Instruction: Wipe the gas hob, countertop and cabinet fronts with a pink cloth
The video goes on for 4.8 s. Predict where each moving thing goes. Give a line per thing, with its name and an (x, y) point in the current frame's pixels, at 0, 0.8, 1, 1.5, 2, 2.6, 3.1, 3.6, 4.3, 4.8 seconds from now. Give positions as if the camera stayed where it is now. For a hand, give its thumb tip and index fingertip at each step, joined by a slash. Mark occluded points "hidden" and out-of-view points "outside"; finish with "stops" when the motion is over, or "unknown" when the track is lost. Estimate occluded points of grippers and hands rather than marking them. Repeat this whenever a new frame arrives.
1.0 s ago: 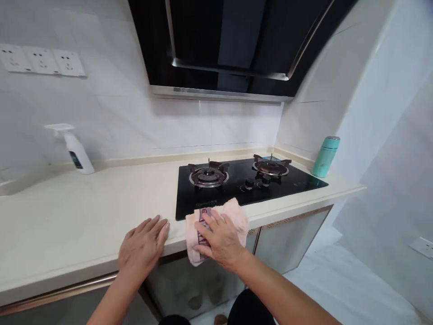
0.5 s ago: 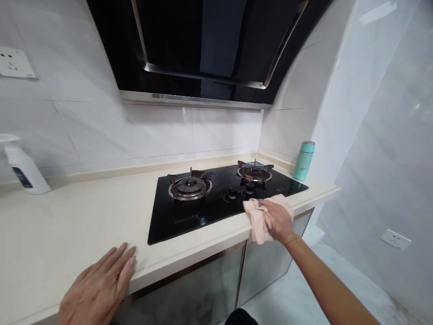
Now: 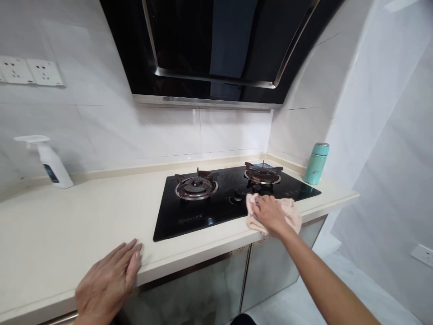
pink cloth: (273, 214) (178, 237) (168, 249) (242, 229) (172, 261) (260, 230) (267, 231) (158, 270) (92, 266) (150, 265)
left hand: (135, 257)/(138, 243) (125, 261)/(133, 258) (120, 262)/(125, 267) (126, 259)/(129, 269) (126, 257)/(128, 257) (127, 257)/(130, 256) (130, 258)/(131, 268) (97, 272)/(110, 267) (83, 268)/(96, 231) (171, 266)/(173, 244)
right hand: (252, 205)/(252, 202) (146, 235)/(152, 230) (134, 259)/(136, 251) (226, 224)/(225, 213) (148, 295)/(150, 256) (257, 241)/(252, 220) (257, 239)/(257, 221) (128, 289)/(137, 262) (85, 265)/(90, 226) (211, 221)/(210, 212)

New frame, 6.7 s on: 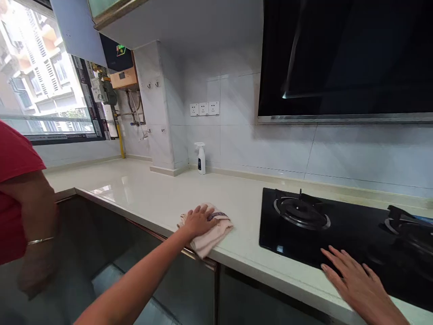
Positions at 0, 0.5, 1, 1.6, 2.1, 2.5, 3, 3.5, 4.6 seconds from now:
pink cloth: (208, 229) (238, 206) (249, 208) (263, 211) (275, 233) (312, 248) (316, 258) (349, 260) hidden
left hand: (217, 219)/(215, 210) (258, 202)/(242, 194) unknown
right hand: (323, 270)/(320, 253) (320, 265)/(318, 251) (321, 264)/(318, 250) (321, 260)/(318, 248) (345, 251)/(339, 242) (359, 253)/(354, 244) (310, 248)/(314, 239) (338, 249)/(341, 247) unknown

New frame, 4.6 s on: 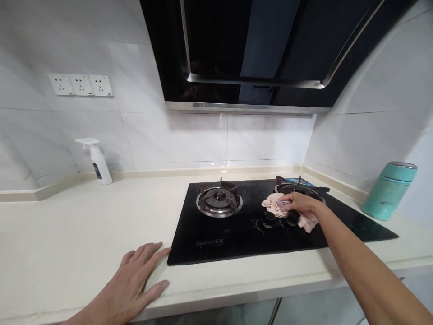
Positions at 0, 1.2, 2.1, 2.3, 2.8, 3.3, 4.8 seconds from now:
pink cloth: hidden (248, 216) (331, 229) (319, 223) (295, 210) (278, 209) (360, 229)
left hand: (162, 282)/(171, 252) (165, 277)/(170, 251) (165, 275)/(170, 253) (166, 275)/(170, 252) (166, 274)/(169, 252) (165, 273)/(170, 254) (161, 274)/(169, 249)

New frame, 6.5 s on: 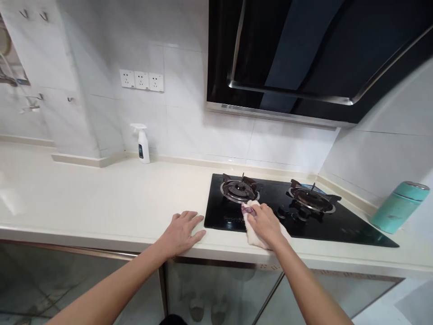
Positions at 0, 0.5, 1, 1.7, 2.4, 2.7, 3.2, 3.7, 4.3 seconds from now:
pink cloth: (260, 225) (211, 243) (243, 264) (199, 247) (343, 254) (332, 262) (207, 247) (196, 244) (206, 249)
left hand: (202, 230)/(204, 219) (189, 210)/(194, 207) (197, 216)/(197, 219) (187, 206)/(192, 209) (198, 221)/(195, 218) (200, 216)/(198, 217) (189, 207)/(192, 209) (198, 226)/(198, 211) (224, 264)/(216, 231)
right hand: (251, 213)/(250, 210) (200, 244)/(196, 237) (241, 249)/(238, 246) (180, 250)/(186, 235) (333, 240)/(336, 239) (318, 242)/(317, 238) (193, 234)/(199, 230) (199, 213)/(194, 210) (233, 227)/(235, 216)

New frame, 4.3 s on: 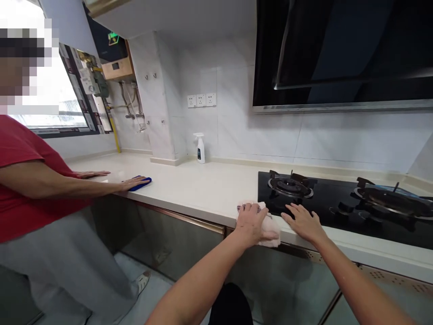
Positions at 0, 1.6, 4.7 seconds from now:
pink cloth: (262, 226) (282, 232) (184, 203)
left hand: (280, 239)/(269, 213) (284, 251)/(288, 226) (187, 196)/(181, 192)
right hand: (285, 215)/(286, 207) (298, 207)/(289, 212) unknown

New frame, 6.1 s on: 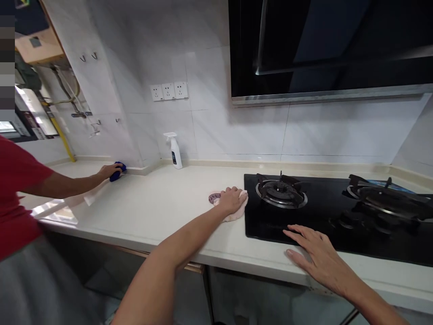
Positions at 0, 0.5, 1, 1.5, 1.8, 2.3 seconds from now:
pink cloth: (230, 204) (218, 249) (154, 221) (221, 233) (191, 244) (180, 238)
left hand: (245, 195)/(241, 195) (241, 248)/(238, 240) (171, 206)/(167, 204) (236, 223)/(232, 218) (203, 235)/(203, 227) (196, 223)/(193, 219)

